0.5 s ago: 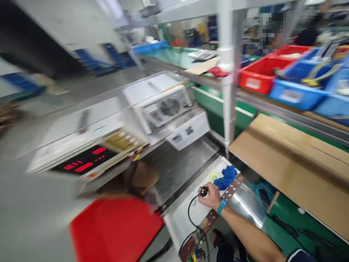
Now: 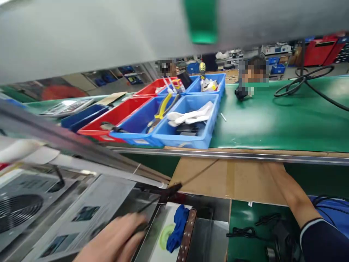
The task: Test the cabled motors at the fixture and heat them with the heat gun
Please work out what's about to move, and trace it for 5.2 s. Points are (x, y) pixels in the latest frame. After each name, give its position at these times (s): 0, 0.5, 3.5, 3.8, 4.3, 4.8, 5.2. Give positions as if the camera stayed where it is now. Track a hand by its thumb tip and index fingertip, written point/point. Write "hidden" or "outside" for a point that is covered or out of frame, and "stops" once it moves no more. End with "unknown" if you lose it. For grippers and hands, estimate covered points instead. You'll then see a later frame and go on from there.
small motor with black cable: (181, 228) (201, 163) (201, 163) (201, 163) (201, 163) hidden hidden

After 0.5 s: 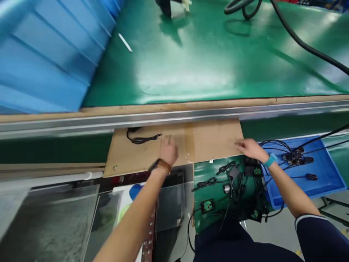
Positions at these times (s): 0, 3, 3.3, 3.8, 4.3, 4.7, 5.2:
small motor with black cable: hidden outside (159, 253) (148, 254) (141, 261) (137, 260) (149, 257)
right hand: (235, 146)/(234, 145) (120, 261)/(121, 260) outside outside outside outside (128, 258)/(126, 254)

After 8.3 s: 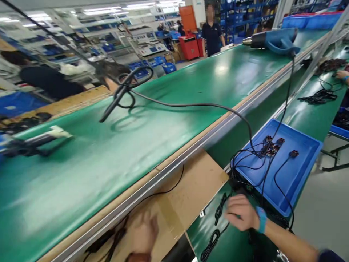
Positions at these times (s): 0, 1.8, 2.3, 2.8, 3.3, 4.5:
small motor with black cable: (277, 182) outside outside hidden hidden outside
left hand: (152, 216)/(153, 212) outside unknown

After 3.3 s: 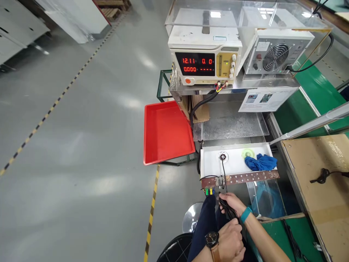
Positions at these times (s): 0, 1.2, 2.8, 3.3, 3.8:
small motor with black cable: (225, 182) (227, 178) (220, 169) (219, 169) (230, 180)
left hand: (244, 252)/(235, 251) (215, 197)/(216, 201) unknown
right hand: (219, 194)/(219, 201) (224, 171)/(228, 174) (222, 164)/(219, 156) (221, 164)/(219, 155) (221, 161)/(221, 154)

